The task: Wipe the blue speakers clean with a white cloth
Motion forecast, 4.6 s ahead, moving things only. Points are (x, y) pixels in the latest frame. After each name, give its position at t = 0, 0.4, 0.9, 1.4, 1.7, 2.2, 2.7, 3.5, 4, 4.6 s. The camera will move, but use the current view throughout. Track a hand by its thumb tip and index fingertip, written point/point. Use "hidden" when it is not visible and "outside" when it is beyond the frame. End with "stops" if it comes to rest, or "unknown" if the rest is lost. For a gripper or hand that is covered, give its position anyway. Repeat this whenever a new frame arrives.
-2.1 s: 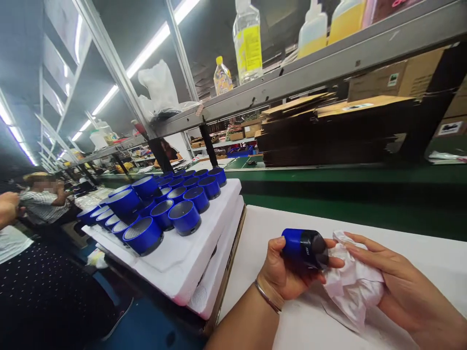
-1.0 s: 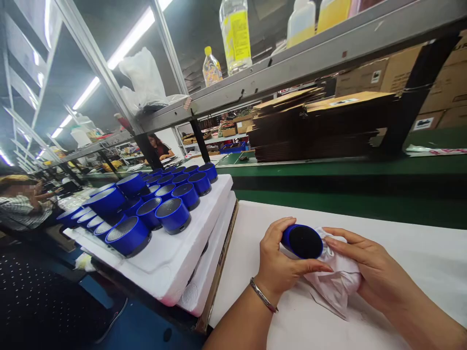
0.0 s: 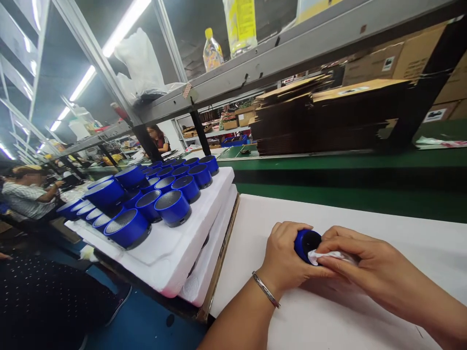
blue cylindrical speaker: (307, 245) (310, 247) (313, 250) (314, 246) (327, 257) (323, 256) (322, 250) (313, 237) (295, 197) (302, 192)
white cloth: (332, 259) (337, 255) (335, 262) (338, 258) (345, 257) (345, 263) (342, 263) (336, 260) (335, 257) (339, 248)
left hand: (352, 276)/(312, 231) (351, 273)/(313, 234) (347, 276)/(312, 235) (353, 278)/(308, 232) (368, 304)/(315, 232) (369, 308)/(314, 231) (330, 266)/(323, 230) (300, 224)/(300, 233) (302, 200)/(278, 187) (308, 190)/(296, 188)
right hand: (317, 249)/(319, 258) (317, 248)/(324, 260) (319, 249)/(324, 261) (326, 239)/(329, 244) (330, 225)/(334, 226) (326, 231)/(327, 234) (325, 233)/(325, 234) (324, 235)/(322, 236) (321, 233)/(321, 237) (339, 214)/(335, 219)

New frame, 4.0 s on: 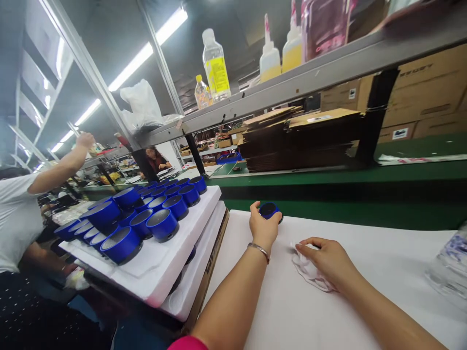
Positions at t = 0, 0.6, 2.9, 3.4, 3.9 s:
blue cylindrical speaker: (269, 212) (277, 207) (244, 204) stops
white cloth: (310, 267) (315, 259) (307, 274) (314, 277) (308, 266)
large clear plastic bottle: (451, 267) (451, 267) hidden hidden outside
left hand: (279, 214)/(260, 203) (286, 205)/(277, 204) (286, 269)/(290, 250) (305, 285)/(311, 262) (298, 268)/(300, 255)
right hand: (296, 244)/(299, 249) (312, 227)/(310, 231) unknown

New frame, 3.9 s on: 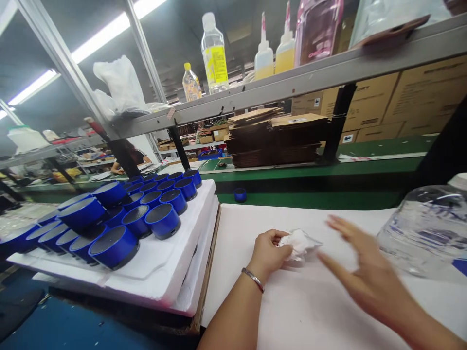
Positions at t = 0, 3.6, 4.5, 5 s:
white cloth: (299, 246) hidden (280, 247) hidden
blue cylindrical speaker: (163, 221) (277, 234) (272, 234) (272, 233)
left hand: (291, 250)/(291, 238) (290, 247)/(276, 220) (291, 254)/(277, 227) unknown

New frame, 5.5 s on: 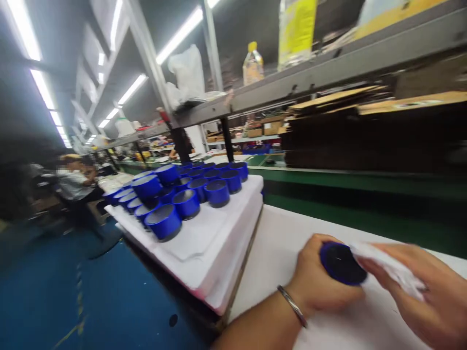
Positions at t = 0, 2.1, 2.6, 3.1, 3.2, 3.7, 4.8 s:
white cloth: hidden hidden hidden hidden (390, 280) (400, 282) (377, 280)
blue cylindrical speaker: (342, 264) hidden hidden (337, 255) (335, 257) (347, 267) (328, 254)

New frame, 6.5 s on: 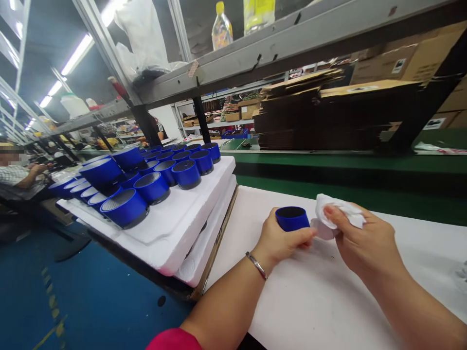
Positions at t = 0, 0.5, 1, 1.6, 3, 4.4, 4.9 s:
white cloth: (328, 219) (328, 218) (328, 225) (328, 220) (317, 229) (352, 223) (345, 229)
blue cylindrical speaker: (293, 220) (297, 224) (292, 223) (293, 223) (290, 224) (308, 232) (303, 227)
left hand: (325, 233)/(297, 217) (324, 237)/(296, 221) (327, 241)/(297, 222) (317, 236)/(291, 219) (328, 247)/(294, 219) (330, 250)/(305, 217) (328, 246)/(300, 214)

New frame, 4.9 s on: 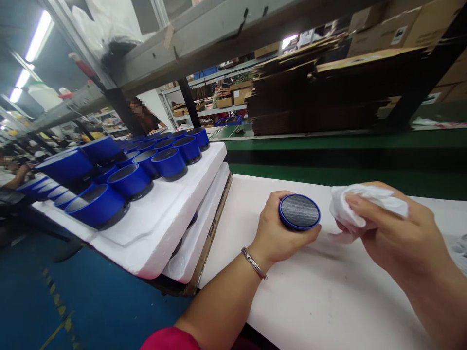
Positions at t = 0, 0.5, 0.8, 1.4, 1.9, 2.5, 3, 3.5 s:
white cloth: (344, 212) (335, 219) (335, 215) (354, 201) (347, 215) (345, 218) (343, 212) (340, 216)
blue cylindrical speaker: (299, 213) (297, 213) (297, 214) (315, 225) (301, 216) (299, 217) stops
left hand: (326, 230)/(296, 199) (308, 226)/(294, 198) (305, 226)/(297, 199) (332, 238)/(311, 205) (320, 229)/(296, 199) (313, 225)/(298, 199) (323, 229)/(296, 201) (311, 229)/(295, 201)

